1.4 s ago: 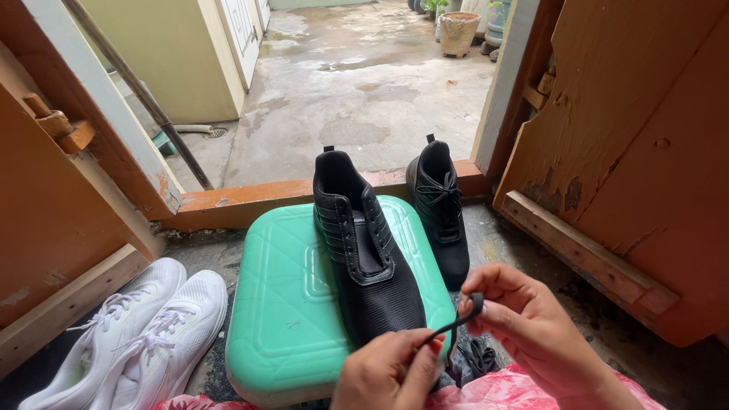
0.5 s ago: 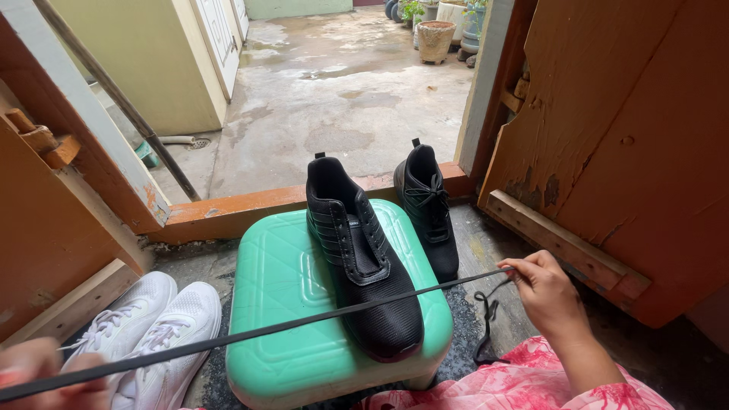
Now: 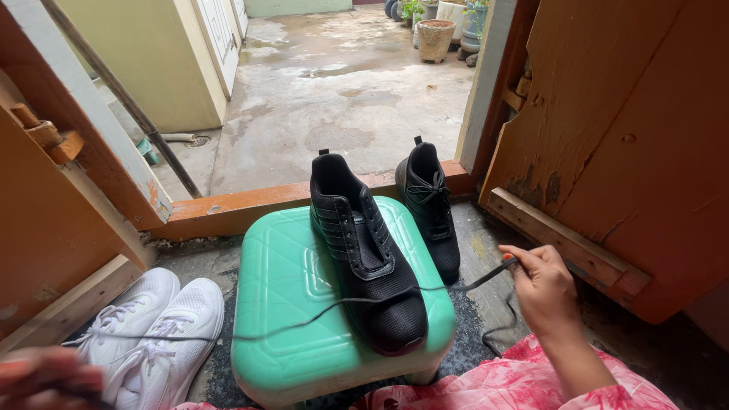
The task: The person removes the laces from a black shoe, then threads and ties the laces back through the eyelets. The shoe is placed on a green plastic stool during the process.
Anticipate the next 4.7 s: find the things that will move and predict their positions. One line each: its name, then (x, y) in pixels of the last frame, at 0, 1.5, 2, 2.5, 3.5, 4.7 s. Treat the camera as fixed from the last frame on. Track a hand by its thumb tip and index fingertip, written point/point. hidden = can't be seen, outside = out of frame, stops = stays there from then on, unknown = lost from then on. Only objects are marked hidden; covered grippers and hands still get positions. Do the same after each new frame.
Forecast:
black shoelace: (330, 307) (477, 335) (498, 346) (413, 399) (393, 369) (383, 393)
right hand: (510, 262)/(503, 249) (506, 272)/(492, 259) (510, 271)/(503, 265) (467, 290)/(447, 288) (425, 348)/(406, 327) (439, 393)/(412, 363)

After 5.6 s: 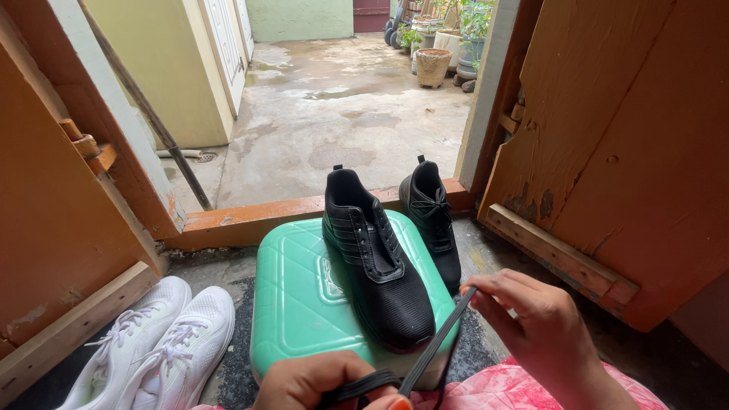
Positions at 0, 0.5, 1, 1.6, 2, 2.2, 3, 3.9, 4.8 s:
black shoelace: (424, 362) (474, 341) (485, 335) (387, 365) (372, 357) (365, 358) (371, 352) (404, 379) (424, 338)
right hand: (475, 302)/(468, 284) (521, 272)/(513, 261) (546, 269)/(529, 258) (431, 326)/(428, 303) (402, 367)/(395, 344) (396, 383)/(385, 367) (385, 405)/(379, 396) (410, 365)/(410, 346) (419, 310)/(408, 296)

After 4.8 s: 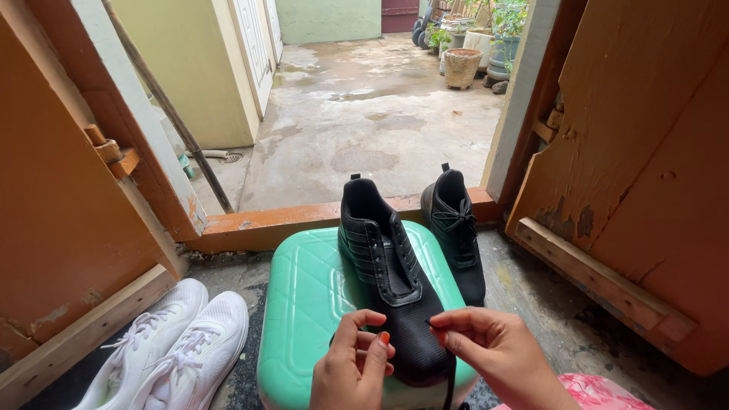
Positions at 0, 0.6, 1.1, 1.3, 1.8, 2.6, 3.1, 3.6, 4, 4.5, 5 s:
black shoelace: (451, 370) (462, 340) (453, 305) (451, 305) (449, 307) (461, 342) (456, 339) (453, 330) (452, 328) (421, 287) (413, 279)
unlaced black sneaker: (393, 276) (404, 264) (403, 264) (408, 263) (404, 263) (404, 264) (403, 265) (405, 262) (412, 262) (411, 272) (412, 271)
left hand: (383, 334)/(383, 322) (407, 294)/(400, 277) (430, 317)/(414, 292) (432, 322)/(416, 300) (431, 320)/(419, 284) (430, 325)/(412, 289) (429, 327)/(421, 289) (414, 306)/(409, 278) (413, 288)/(416, 284) (386, 261)/(394, 258) (372, 293)/(368, 300)
right hand: (447, 337)/(434, 321) (436, 283)/(432, 266) (435, 296)/(439, 261) (436, 306)/(438, 268) (440, 307)/(426, 252) (439, 307)/(441, 268) (433, 309)/(418, 272) (433, 301)/(426, 280) (430, 299)/(424, 275) stops

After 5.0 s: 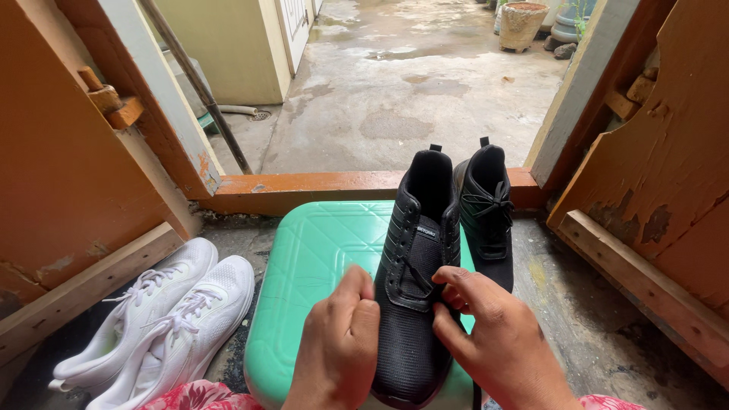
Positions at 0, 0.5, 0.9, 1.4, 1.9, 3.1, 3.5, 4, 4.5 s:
black shoelace: (421, 281) (412, 296) (415, 299) (413, 298) (377, 335) (374, 333) (416, 313) (405, 305) (385, 302)
unlaced black sneaker: (419, 276) (407, 289) (410, 289) (411, 288) (415, 287) (414, 287) (416, 278) (404, 277) (387, 284)
left hand: (369, 294)/(364, 300) (387, 322)/(387, 296) (388, 322)/(387, 304) (396, 324)/(393, 311) (399, 325)/(381, 261) (410, 330)/(396, 262) (427, 334)/(426, 275) (417, 331)/(396, 285) (394, 356)/(380, 299)
right hand: (438, 309)/(436, 272) (429, 306)/(432, 284) (434, 311)/(434, 285) (433, 325)/(419, 306) (433, 324)/(417, 311) (424, 325)/(417, 311) (433, 315)/(427, 304) (423, 312)/(414, 307) (399, 301)/(392, 297)

